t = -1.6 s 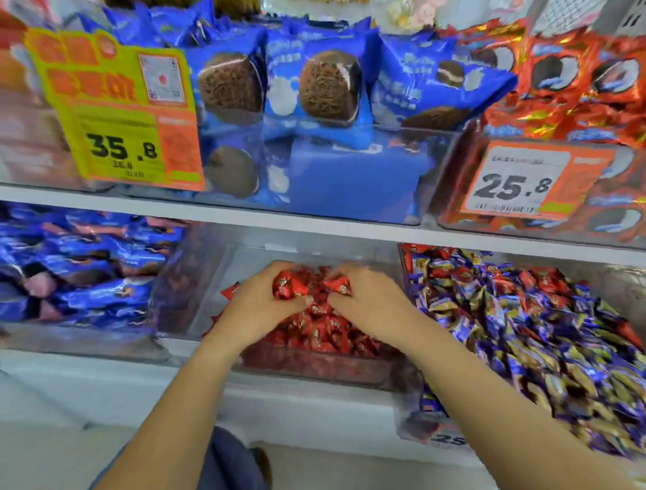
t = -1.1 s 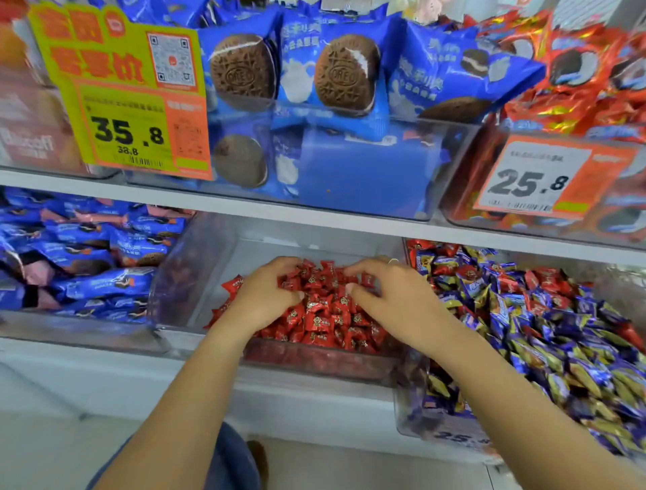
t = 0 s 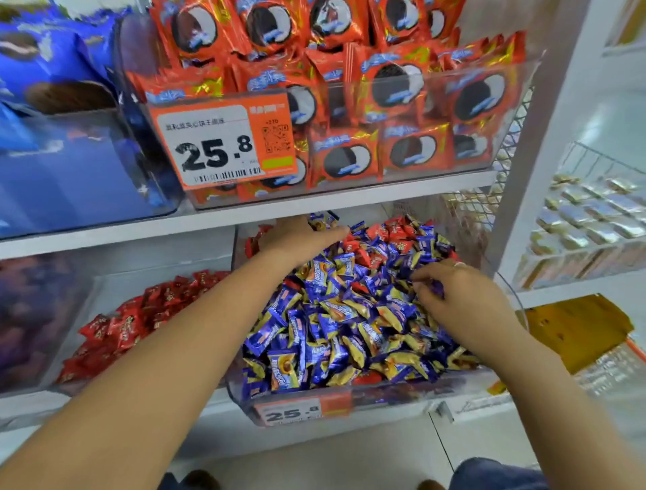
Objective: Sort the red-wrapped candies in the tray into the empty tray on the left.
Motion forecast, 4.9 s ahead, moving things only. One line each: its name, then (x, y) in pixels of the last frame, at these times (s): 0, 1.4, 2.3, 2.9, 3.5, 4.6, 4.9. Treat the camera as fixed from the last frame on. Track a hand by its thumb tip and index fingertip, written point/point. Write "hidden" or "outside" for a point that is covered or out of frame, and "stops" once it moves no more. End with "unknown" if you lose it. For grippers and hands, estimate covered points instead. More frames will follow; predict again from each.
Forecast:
handful of red-wrapped candies: hidden hidden hidden hidden (292, 246) (291, 250) (270, 255)
handful of red-wrapped candies: hidden (381, 256) (437, 245) (418, 261) (427, 261) (329, 251) (382, 244)
left hand: (350, 228)/(313, 224) (321, 257)/(340, 252) (394, 254)/(374, 254) (267, 271)/(285, 269) (306, 249)/(287, 226) (304, 249)/(305, 249) (292, 250)/(282, 257)
right hand: (416, 280)/(410, 271) (375, 257)/(376, 247) (431, 250)/(420, 252) (405, 260)/(388, 249) (412, 252)/(404, 252) (316, 251)/(310, 244) (368, 238)/(359, 240)

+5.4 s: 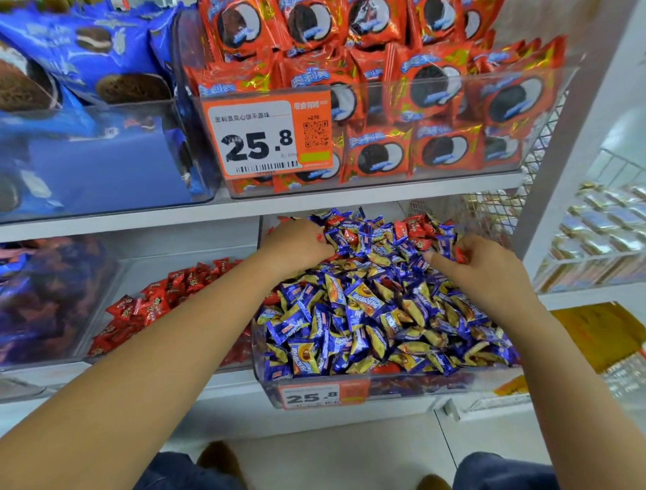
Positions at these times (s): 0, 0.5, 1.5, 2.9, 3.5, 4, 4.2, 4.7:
handful of red-wrapped candies: (322, 238) (322, 242) (309, 246) hidden hidden hidden hidden hidden
handful of red-wrapped candies: (459, 255) (403, 283) (403, 273) hidden hidden hidden hidden hidden
handful of red-wrapped candies: hidden hidden hidden hidden (410, 230) (431, 227) (434, 232) (444, 246)
left hand: (331, 247)/(316, 254) (340, 248)/(332, 244) (326, 242)/(326, 249) (178, 265)/(188, 259) (382, 315)/(386, 265) (442, 244)/(424, 218) (450, 252)/(428, 216) (446, 268)/(446, 258)
right hand: (427, 248)/(465, 269) (391, 281)/(376, 263) (393, 267)/(399, 273) (311, 274)/(301, 270) (426, 289)/(427, 250) (499, 289)/(494, 256) (508, 303)/(490, 257) (512, 314)/(485, 263)

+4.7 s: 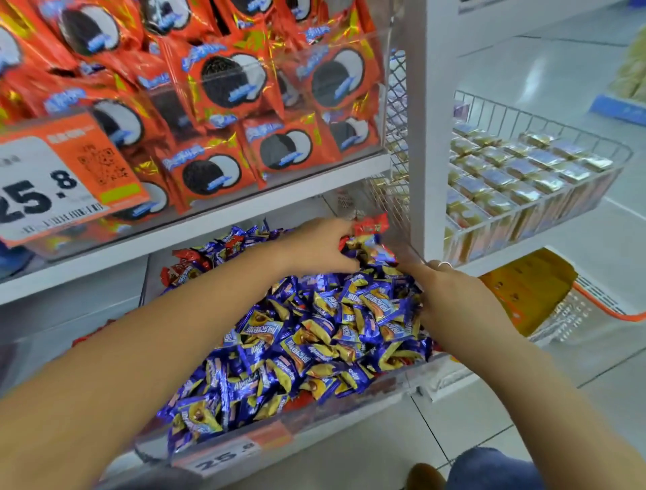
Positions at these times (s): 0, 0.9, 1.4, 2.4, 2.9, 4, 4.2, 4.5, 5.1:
handful of red-wrapped candies: (345, 243) (303, 265) (276, 291) (322, 254) (278, 256) (211, 297) (184, 296) (205, 271) (212, 281)
handful of red-wrapped candies: hidden (383, 292) (329, 276) (356, 249) (347, 254) (346, 254) (330, 263) (305, 238) (281, 240)
left hand: (359, 264)/(355, 254) (322, 278)/(326, 249) (302, 301)/(300, 277) (333, 258)/(329, 250) (301, 254)/(302, 242) (236, 288)/(231, 294) (217, 279)/(200, 299) (221, 266)/(219, 246) (233, 277)/(233, 281)
right hand: (428, 298)/(392, 250) (378, 287)/(367, 272) (317, 278)/(316, 258) (351, 250)/(338, 232) (340, 257)/(331, 244) (326, 262)/(324, 247) (309, 270)/(328, 273) (287, 244)/(287, 243) (272, 251)/(267, 228)

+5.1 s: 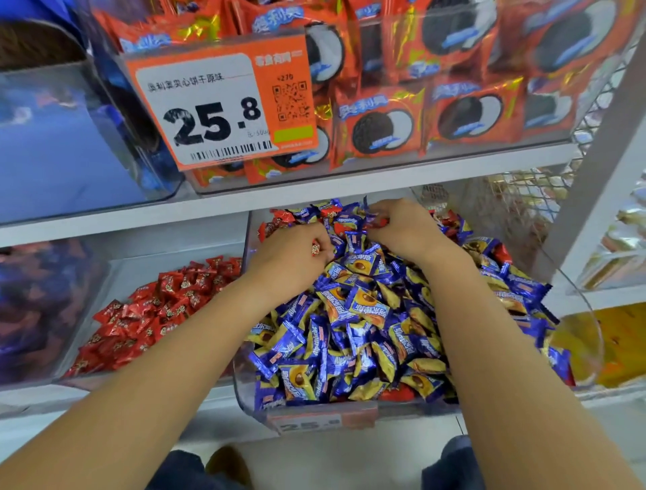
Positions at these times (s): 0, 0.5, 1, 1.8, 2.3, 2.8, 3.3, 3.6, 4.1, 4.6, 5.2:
handful of red-wrapped candies: (317, 248) (236, 272) (146, 284) hidden hidden hidden hidden hidden hidden hidden hidden
handful of red-wrapped candies: (380, 221) (380, 249) (164, 281) hidden hidden hidden hidden hidden hidden hidden hidden
left hand: (332, 248)/(332, 252) (250, 250)/(247, 261) (149, 275)/(151, 279) (240, 339)/(232, 278) (230, 274)/(222, 246) (261, 296)/(261, 233) (259, 297)/(259, 236) (259, 275)/(247, 231) (254, 281)/(246, 234) (256, 275)/(251, 233) (377, 314)/(358, 249)
right hand: (370, 230)/(366, 205) (367, 250)/(354, 236) (130, 289)/(155, 274) (352, 299)/(343, 292) (302, 341)/(304, 300) (339, 346)/(318, 309) (403, 230)/(408, 223) (318, 328)/(313, 296) (299, 310)/(285, 280) (390, 277)/(385, 256) (401, 311)/(364, 265)

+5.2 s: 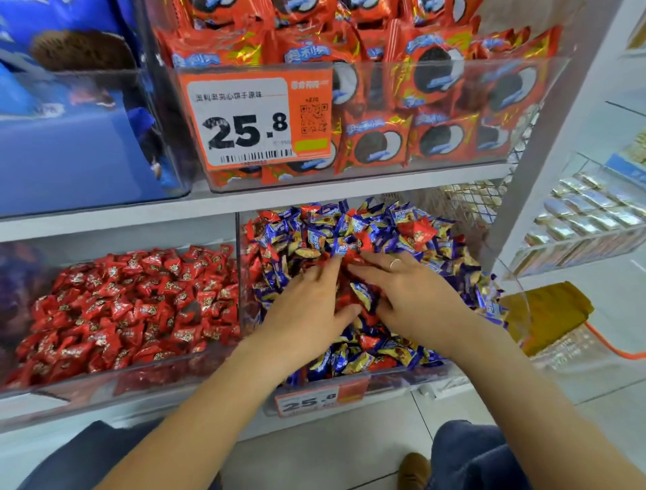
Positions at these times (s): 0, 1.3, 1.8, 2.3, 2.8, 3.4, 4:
red-wrapped candy: hidden hidden hidden (309, 270) (302, 268) (265, 262) (234, 275)
handful of red-wrapped candies: hidden (355, 268) (358, 275) (354, 274) (334, 274) (334, 283) (315, 296)
left hand: (363, 300)/(343, 245) (321, 294)/(307, 280) (313, 307)/(313, 296) (313, 266)/(306, 265) (302, 264)/(302, 259) (258, 260)/(268, 255) (222, 269)/(226, 261)
right hand: (381, 297)/(348, 260) (363, 316)/(345, 290) (360, 275)/(350, 251) (346, 272)/(341, 247) (348, 268)/(336, 252) (332, 276)/(331, 272) (288, 319)/(298, 264)

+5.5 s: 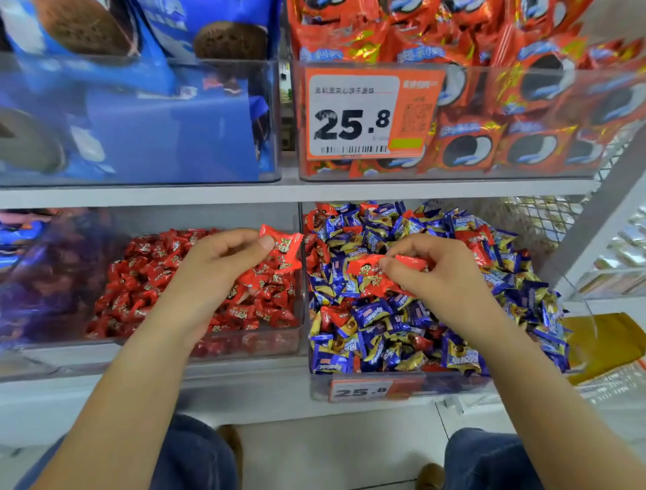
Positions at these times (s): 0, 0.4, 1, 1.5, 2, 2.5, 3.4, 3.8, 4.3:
handful of red-wrapped candies: (389, 266) (239, 256) hidden hidden hidden hidden hidden hidden hidden
handful of red-wrapped candies: hidden hidden hidden (331, 318) (379, 273) (479, 264) (470, 258) (519, 243) (434, 272)
handful of red-wrapped candies: hidden hidden hidden hidden hidden hidden (443, 260) (368, 238) (393, 266)
left hand: (273, 241)/(281, 242) (190, 239)/(205, 248) (243, 256)/(253, 250) (330, 295)/(326, 259) (331, 281)/(313, 245) (326, 256)/(339, 228) (458, 264)/(441, 254) (385, 236)/(376, 236) (387, 274)/(393, 252)
right hand: (377, 259)/(381, 266) (214, 263)/(225, 248) (361, 277)/(340, 271) (326, 327)/(320, 297) (369, 274)/(362, 265) (461, 256)/(456, 249) (461, 257)/(456, 233) (498, 231)/(499, 229) (427, 261)/(411, 244)

